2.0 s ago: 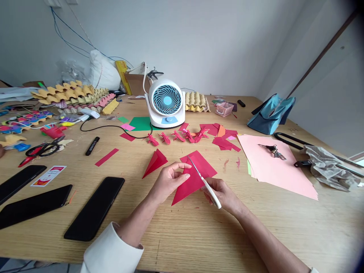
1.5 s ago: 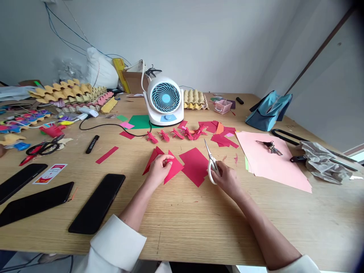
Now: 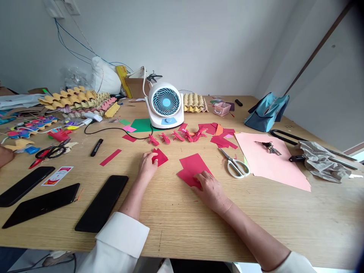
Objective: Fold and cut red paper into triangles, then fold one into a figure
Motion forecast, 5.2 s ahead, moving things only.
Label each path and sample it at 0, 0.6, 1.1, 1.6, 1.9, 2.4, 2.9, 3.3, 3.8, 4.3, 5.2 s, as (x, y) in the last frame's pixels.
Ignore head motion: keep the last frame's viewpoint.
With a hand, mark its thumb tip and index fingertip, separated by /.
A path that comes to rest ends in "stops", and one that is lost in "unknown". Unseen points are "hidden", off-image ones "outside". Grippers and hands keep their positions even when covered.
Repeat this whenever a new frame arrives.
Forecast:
red paper offcut strip: (189, 179) (201, 166) (222, 156) stops
rectangular red paper sheet: (196, 166) (196, 166) (196, 166) (189, 171) (189, 172) (193, 173) (193, 174) (194, 175) (202, 177) (197, 166) (199, 164)
left hand: (156, 160)/(159, 155) (157, 158)/(154, 151) (160, 158)/(158, 150) (188, 171)/(188, 160) (190, 167)/(184, 156) (191, 169)/(183, 158) (190, 170)/(185, 161) (191, 171)/(188, 164) (193, 165)/(190, 158) (186, 155)/(184, 156) (186, 156)/(183, 150)
right hand: (195, 187)/(195, 182) (209, 170)/(208, 164) (228, 159)/(228, 153) (196, 188)/(193, 172) (196, 189)/(192, 176) (197, 188)/(193, 176) (197, 188)/(193, 176) (200, 176)/(199, 167) (203, 169)/(203, 165) (206, 165)/(208, 161) (210, 168)/(208, 166)

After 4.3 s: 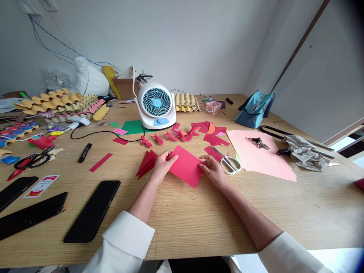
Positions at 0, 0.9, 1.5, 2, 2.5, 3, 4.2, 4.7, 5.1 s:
rectangular red paper sheet: (187, 166) (187, 165) (190, 159) (192, 159) (184, 151) (174, 159) (185, 160) (188, 159) (191, 158)
left hand: (179, 155)/(177, 156) (179, 156)/(176, 150) (169, 147)/(177, 147) (178, 155)/(179, 150) (178, 154)/(179, 150) (164, 147)/(171, 143) (180, 157)/(179, 156) (182, 160)/(183, 157) (179, 163)/(186, 160)
right hand: (199, 164)/(201, 160) (203, 167)/(201, 164) (208, 163)/(204, 160) (210, 160)/(204, 159) (204, 169)/(193, 158) (200, 173)/(186, 166) (204, 169)/(198, 163) (201, 169)/(198, 158) (203, 165)/(202, 161)

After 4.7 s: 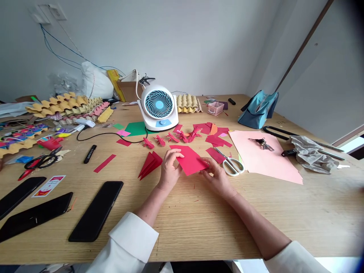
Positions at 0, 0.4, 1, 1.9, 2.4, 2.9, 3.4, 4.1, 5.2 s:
rectangular red paper sheet: (189, 160) (192, 160) (188, 167) (186, 179) (186, 183) (184, 183) (188, 179) (191, 173) (193, 169)
left hand: (184, 162)/(185, 159) (181, 165)/(188, 162) (169, 150)/(174, 149) (186, 166)/(187, 169) (185, 165)/(186, 169) (184, 169)/(188, 170) (191, 167)/(194, 173) (192, 166)/(188, 169) (192, 166)/(189, 169)
right hand: (203, 170)/(200, 159) (205, 166)/(203, 162) (204, 172)/(200, 170) (200, 183)/(199, 181) (201, 186)/(197, 185) (200, 186)/(199, 184) (201, 173)/(203, 175) (205, 167)/(206, 159) (212, 160)/(211, 158)

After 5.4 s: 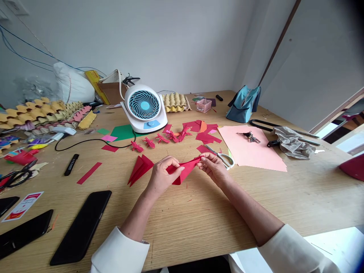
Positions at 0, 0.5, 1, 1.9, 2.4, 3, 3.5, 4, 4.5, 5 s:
rectangular red paper sheet: (184, 170) (184, 170) (184, 170) (183, 168) (182, 169) (181, 170) (179, 174) stops
right hand: (202, 158)/(202, 157) (202, 158)/(203, 158) (203, 158)/(204, 159) (203, 158)/(203, 159) (200, 160)/(203, 160) (199, 161)/(199, 159) (195, 167)/(194, 167) (193, 169)/(194, 172) (194, 169)/(195, 172) (193, 172)/(194, 175)

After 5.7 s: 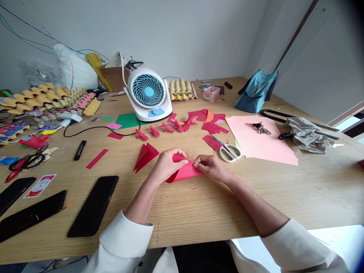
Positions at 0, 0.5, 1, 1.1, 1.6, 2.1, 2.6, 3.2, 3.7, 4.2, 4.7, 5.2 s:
rectangular red paper sheet: (184, 171) (190, 145) (184, 147) (184, 148) (190, 163) (194, 171) stops
left hand: (187, 161)/(186, 158) (190, 152)/(186, 143) (200, 159)/(198, 154) (201, 159)/(198, 154) (173, 149)/(170, 145) (192, 178)/(195, 171) (195, 186)/(197, 174) (196, 188)/(198, 174) (196, 188)/(198, 174) (196, 188)/(199, 173) (196, 189)/(199, 173) (196, 192)/(201, 174)
right hand: (194, 165)/(196, 168) (203, 150)/(203, 155) (198, 154)/(198, 159) (198, 155)/(198, 159) (201, 162)/(205, 167) (203, 170)/(208, 175) (204, 170)/(206, 172) (218, 170)/(211, 168) (227, 183)/(217, 172) (220, 190)/(212, 178) (219, 194)/(214, 179) (217, 193)/(214, 178)

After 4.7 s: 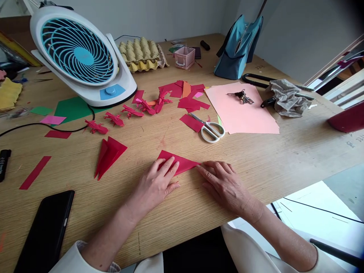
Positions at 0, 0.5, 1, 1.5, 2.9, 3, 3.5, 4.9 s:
rectangular red paper sheet: (177, 163) (175, 162) (176, 162) (176, 162) (175, 163) (175, 163) (174, 164) (167, 167)
left hand: (178, 183)/(179, 164) (178, 186)/(182, 165) (179, 186)/(180, 165) (180, 185)/(180, 164) (179, 186)/(178, 164) (179, 186)/(178, 164) (179, 188)/(182, 166) (204, 195)/(190, 166)
right hand: (204, 183)/(197, 167) (202, 183)/(197, 167) (202, 182)/(196, 166) (202, 183)/(198, 166) (201, 180)/(194, 168) stops

